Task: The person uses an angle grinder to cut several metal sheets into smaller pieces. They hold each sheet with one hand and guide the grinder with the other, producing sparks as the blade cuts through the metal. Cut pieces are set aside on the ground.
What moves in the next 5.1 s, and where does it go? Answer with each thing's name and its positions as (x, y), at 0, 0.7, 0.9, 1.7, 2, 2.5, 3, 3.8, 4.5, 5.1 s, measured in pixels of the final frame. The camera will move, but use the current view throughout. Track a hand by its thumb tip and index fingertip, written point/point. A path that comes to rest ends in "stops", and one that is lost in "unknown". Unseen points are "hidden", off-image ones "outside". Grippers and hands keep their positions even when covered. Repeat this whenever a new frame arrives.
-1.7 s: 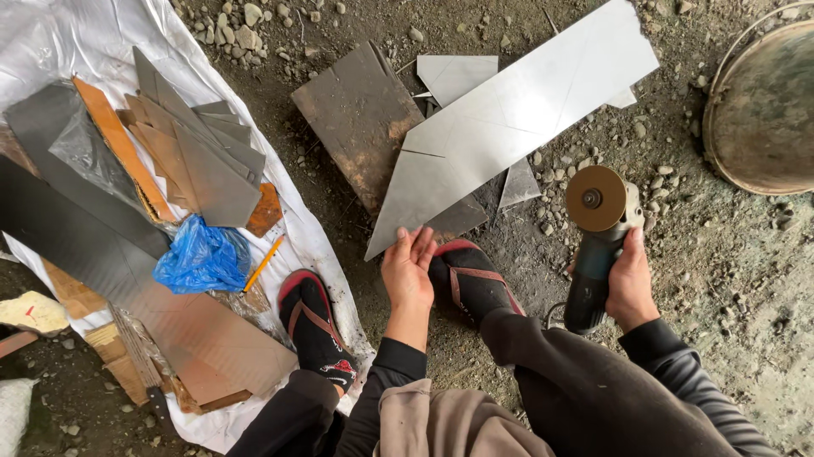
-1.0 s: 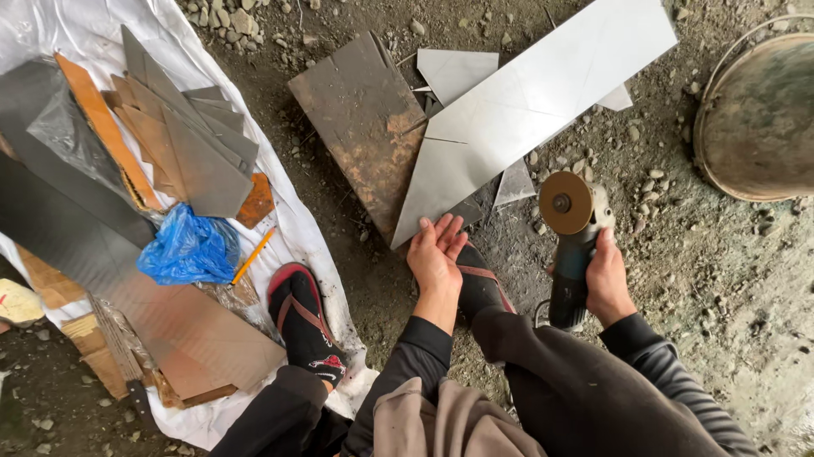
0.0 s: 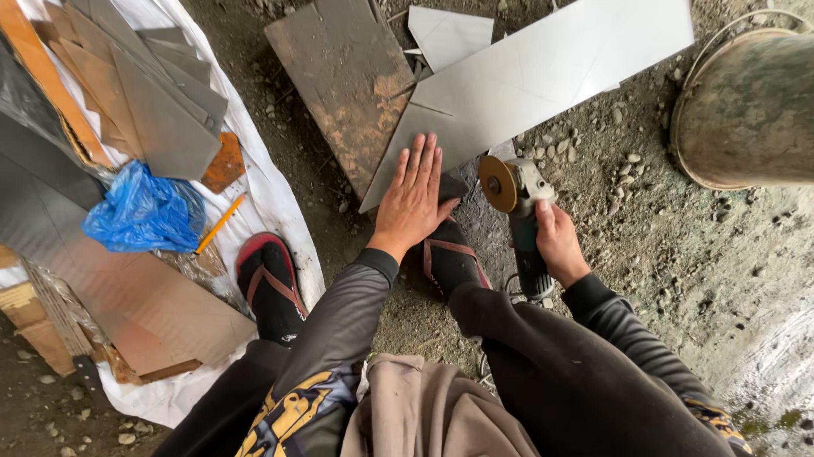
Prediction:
angle grinder: (523, 221) (516, 210) (517, 205) (516, 202) (516, 200) (519, 195) (519, 190) (517, 186) (517, 181) (515, 174)
long silver metal sheet: (541, 72) (508, 58) stops
left hand: (456, 200)/(435, 148) (451, 196)/(433, 150) (437, 189)/(433, 149) (434, 186)/(433, 150) (435, 186)/(433, 150) (439, 185)/(436, 149) stops
right hand: (545, 202)/(526, 214) (531, 195)/(529, 212) (529, 191)/(527, 206) (526, 186)/(521, 197) (527, 183)/(522, 194) (531, 180)/(532, 193) (532, 176)/(533, 190) (528, 169)/(530, 178) (527, 166)/(530, 177) (524, 159)/(522, 169)

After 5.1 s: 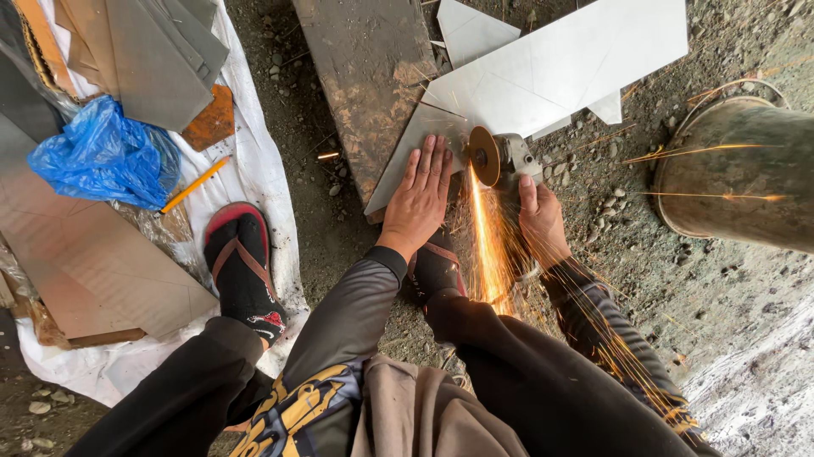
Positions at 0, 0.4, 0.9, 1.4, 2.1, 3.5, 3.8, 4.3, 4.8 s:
angle grinder: (511, 190) (512, 191) (513, 192) (512, 190) (510, 186) (506, 182) (507, 181) stops
right hand: (526, 178)/(517, 188) (527, 178)/(518, 190) (527, 178)/(518, 194) (527, 174)/(520, 193) (524, 170)/(518, 188) (521, 165)/(516, 185) stops

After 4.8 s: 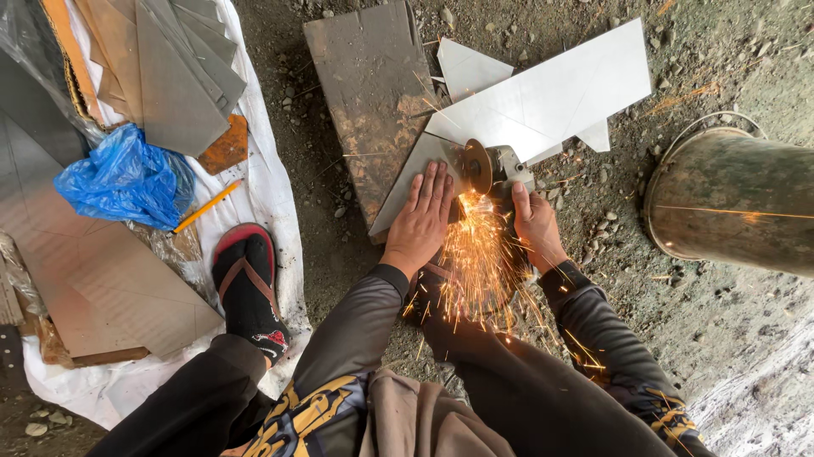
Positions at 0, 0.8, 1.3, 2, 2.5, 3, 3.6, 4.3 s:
angle grinder: (505, 201) (501, 198) (531, 233) (535, 257) (525, 257) (522, 256) (524, 253) (514, 260)
kite-shaped metal piece: hidden (416, 178) (416, 178) (418, 173) (356, 170) (165, 49) (386, 49) (386, 49)
left hand: (441, 211)/(447, 177) (441, 213)/(445, 178) (439, 243)/(425, 211) (349, 210)/(344, 211) (316, 179)/(317, 178) outside outside/(592, 448) (564, 387)/(569, 378)
right hand: (518, 186)/(515, 207) (514, 187)/(512, 207) (562, 216)/(528, 220) (571, 245)/(532, 248) (560, 246)/(528, 241) (553, 244)/(520, 245) (555, 244)/(520, 246) (546, 253)/(508, 257)

